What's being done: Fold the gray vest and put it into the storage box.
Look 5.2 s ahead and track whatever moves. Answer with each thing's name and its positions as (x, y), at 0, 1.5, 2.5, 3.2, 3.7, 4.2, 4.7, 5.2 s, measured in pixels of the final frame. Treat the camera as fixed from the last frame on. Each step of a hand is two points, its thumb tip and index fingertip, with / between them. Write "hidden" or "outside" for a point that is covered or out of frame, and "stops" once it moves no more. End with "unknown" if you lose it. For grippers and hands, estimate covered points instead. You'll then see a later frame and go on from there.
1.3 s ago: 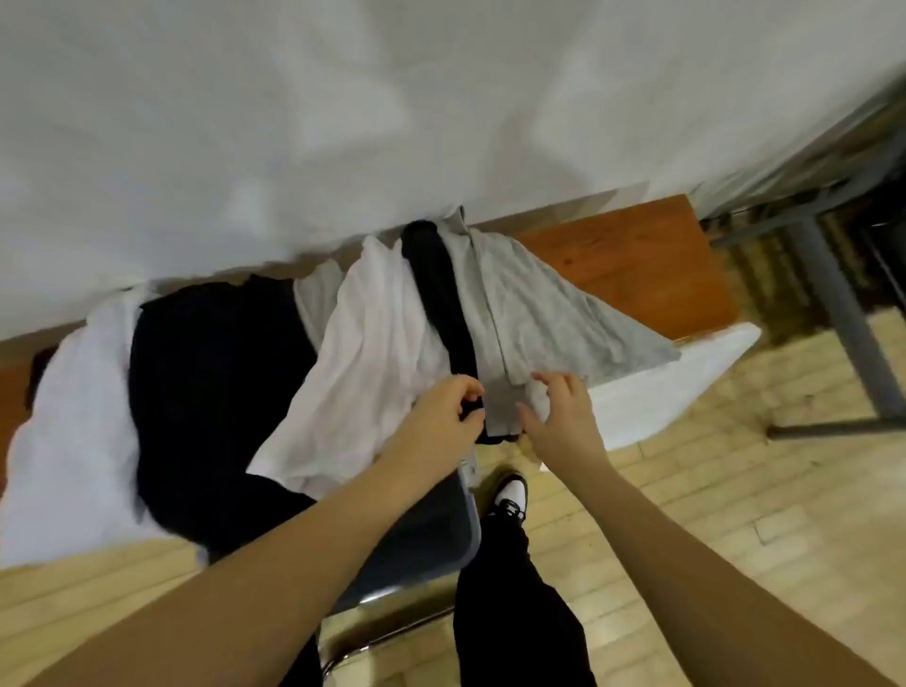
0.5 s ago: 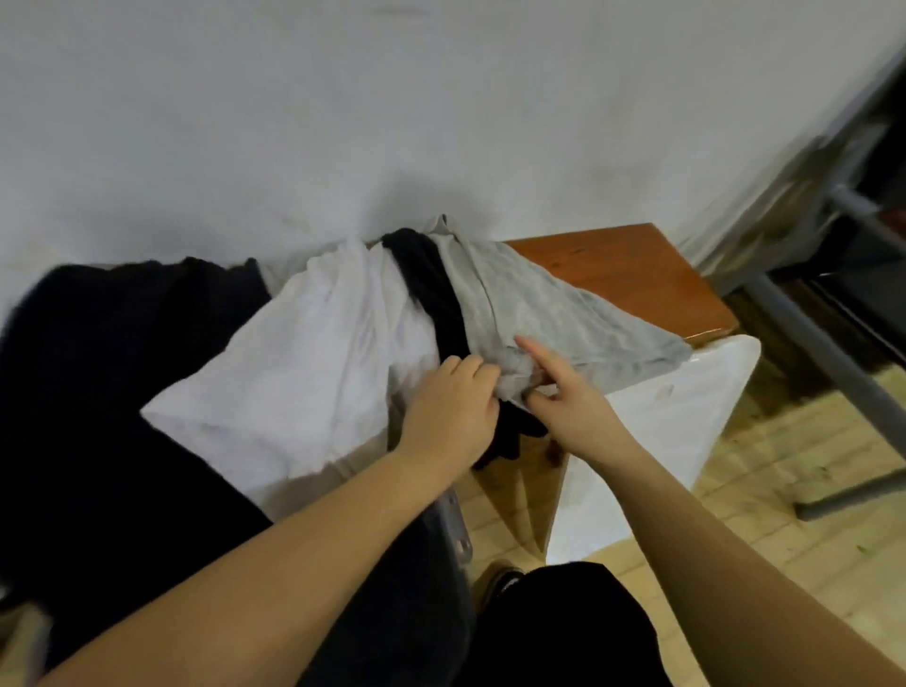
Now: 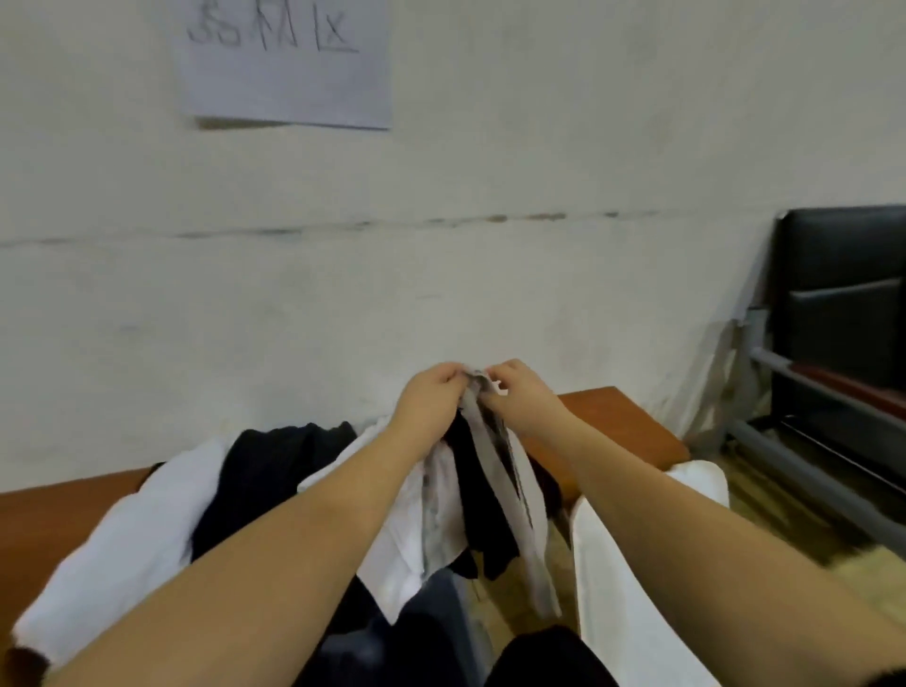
gray vest: (507, 467) (261, 494) (315, 514) (277, 517) (278, 522) (276, 555) (279, 562) (260, 563)
left hand: (463, 372)/(484, 379) (118, 302)/(136, 313) (121, 418)/(139, 413) (99, 284)/(105, 285) (65, 278)/(81, 296) (196, 303)/(212, 296) (223, 328)/(238, 324) (126, 306)/(140, 294)
right hand: (476, 391)/(476, 385) (331, 301)/(312, 303) (393, 298)/(373, 298) (390, 278)/(394, 296) (385, 258)/(403, 288) (278, 290)/(289, 304) (271, 488)/(282, 453) (366, 503)/(366, 517)

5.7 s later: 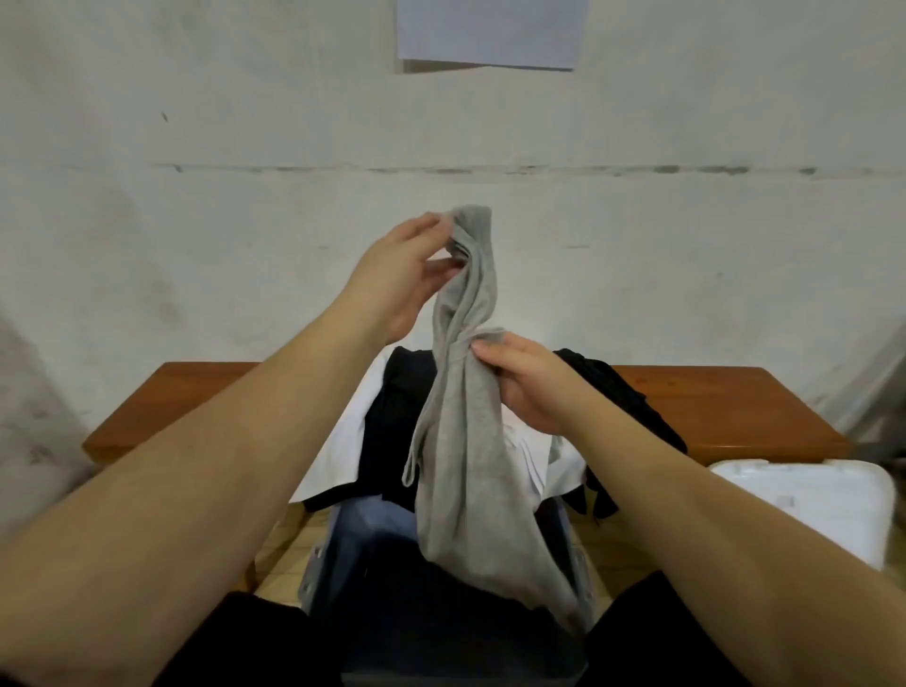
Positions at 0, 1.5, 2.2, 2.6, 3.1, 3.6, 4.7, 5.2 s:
gray vest: (470, 446) (447, 491) (464, 473) (456, 460) (461, 436) (467, 403) (447, 408) (491, 415)
left hand: (448, 226)/(454, 227) (377, 330)/(385, 328) (300, 283)/(312, 282) (278, 305)/(276, 303) (276, 311)/(303, 311) (316, 310)/(303, 322) (515, 250)/(516, 245) (485, 270)/(480, 300)
right hand: (471, 347)/(450, 345) (596, 318)/(582, 324) (659, 302)/(639, 303) (637, 330)/(631, 323) (636, 327)/(617, 302) (640, 314)/(642, 331) (489, 270)/(498, 239) (501, 282)/(517, 272)

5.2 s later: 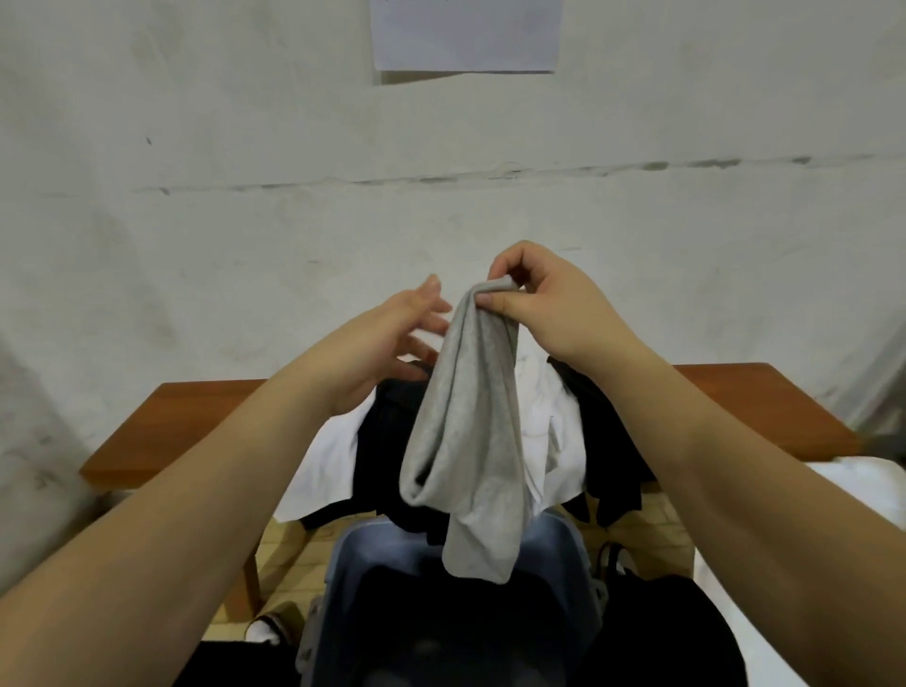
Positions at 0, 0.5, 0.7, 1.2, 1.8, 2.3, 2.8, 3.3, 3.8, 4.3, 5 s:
gray vest: (467, 432) (494, 394) (490, 405) (454, 416) (475, 363) (475, 395) (473, 436) (474, 441) (479, 458) (469, 585) (425, 682)
left hand: (453, 283)/(456, 313) (458, 375)/(421, 331) (402, 351)/(397, 357) (386, 312)/(389, 320) (412, 241)/(413, 246) (429, 324)/(433, 326) (417, 481)/(428, 474) (435, 460)/(412, 453) (439, 462)/(428, 472) (406, 576)/(416, 579) (381, 685)/outside
right hand: (474, 294)/(488, 284) (499, 275)/(528, 268) (522, 284)/(546, 277) (538, 343)/(555, 346) (550, 249)/(561, 252) (549, 301)/(546, 329) (525, 479)/(538, 454) (514, 464)/(527, 457) (527, 470)/(522, 466) (512, 556)/(506, 571) (464, 674)/(467, 682)

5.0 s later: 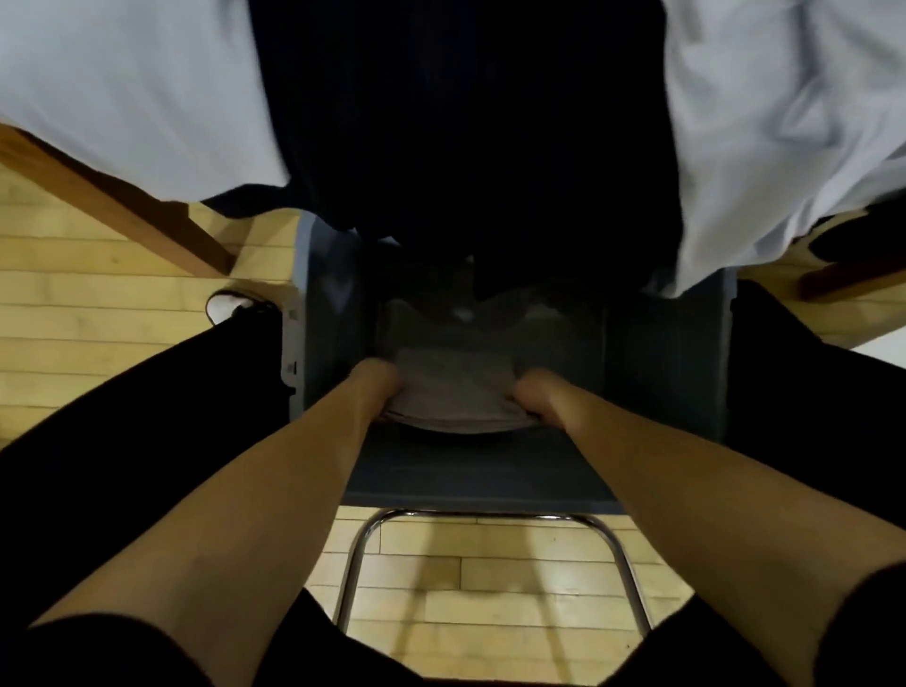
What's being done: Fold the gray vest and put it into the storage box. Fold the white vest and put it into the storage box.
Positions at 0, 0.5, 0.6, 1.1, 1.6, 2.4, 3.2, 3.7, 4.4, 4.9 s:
gray vest: (453, 390) (430, 374) (428, 374) (436, 392) stops
white vest: (772, 128) (772, 128) (772, 128) (772, 128) (772, 128) outside hidden hidden hidden hidden
left hand: (398, 387)/(390, 385) (373, 387)/(377, 385) (379, 399)/(373, 389) (424, 378)/(422, 378) (525, 319)/(534, 307) outside unknown
right hand: (502, 390)/(504, 392) (478, 398)/(481, 391) (485, 408)/(492, 398) (489, 407)/(495, 412) (686, 361)/(661, 362) (791, 103)/(830, 3) unknown

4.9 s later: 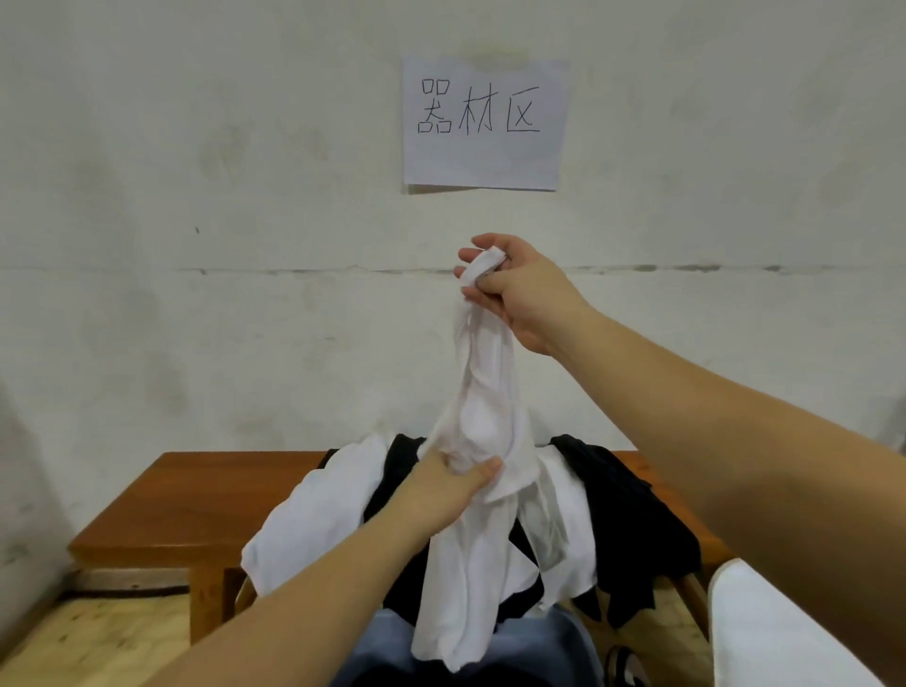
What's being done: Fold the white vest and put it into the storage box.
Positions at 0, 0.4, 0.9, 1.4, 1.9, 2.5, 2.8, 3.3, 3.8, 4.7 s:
white vest: (477, 467) (481, 457) (449, 464) (434, 456) (498, 491) (463, 503) (469, 514) (459, 507) (429, 526) (397, 543)
left hand: (498, 451)/(454, 452) (419, 422)/(427, 424) (313, 267)/(324, 268) (332, 201)/(338, 181) (359, 303)/(365, 303) (387, 305)/(387, 282) (361, 332)/(364, 326) (422, 312)/(422, 304) (423, 348)/(430, 356) (327, 332)/(329, 341)
right hand: (479, 286)/(472, 247) (526, 249)/(516, 250) (556, 291)/(564, 296) (573, 214)/(551, 213) (564, 286)/(563, 282) (539, 304)/(533, 303) (549, 301)/(546, 300) (495, 303)/(502, 306) (457, 502)/(430, 473) (501, 504)/(510, 527)

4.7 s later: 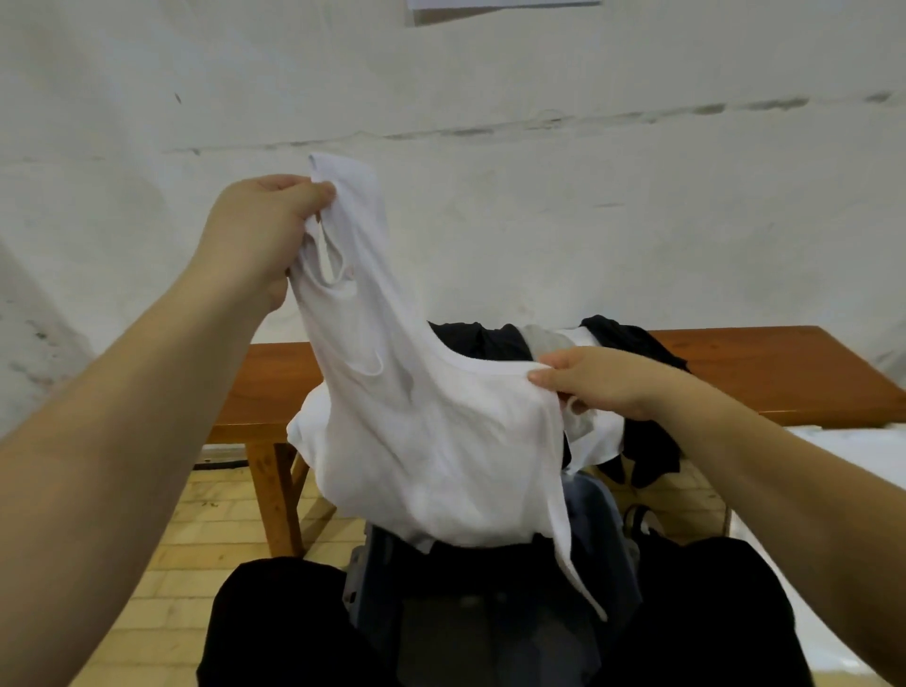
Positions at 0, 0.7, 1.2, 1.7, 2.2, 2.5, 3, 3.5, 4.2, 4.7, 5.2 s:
white vest: (425, 411) (460, 413) (481, 454) (495, 420) (465, 432) (471, 413) (471, 438) (469, 422) (463, 371) (498, 424) (490, 394)
left hand: (327, 187)/(331, 198) (442, 188)/(450, 202) (484, 440)/(456, 405) (425, 378)/(429, 384) (304, 319)/(315, 327) (292, 314)/(300, 324) (298, 332)/(309, 323) (278, 332)/(280, 334) (247, 241)/(260, 237) (487, 218)/(488, 221) (500, 241)/(485, 227)
right hand: (531, 374)/(540, 397) (445, 395)/(452, 394) (489, 326)/(487, 328) (547, 328)/(548, 329) (636, 342)/(632, 345) (643, 330)/(635, 336) (629, 346)/(619, 327) (649, 334)/(655, 353) (680, 206)/(684, 222) (477, 236)/(487, 230) (478, 259)/(462, 233)

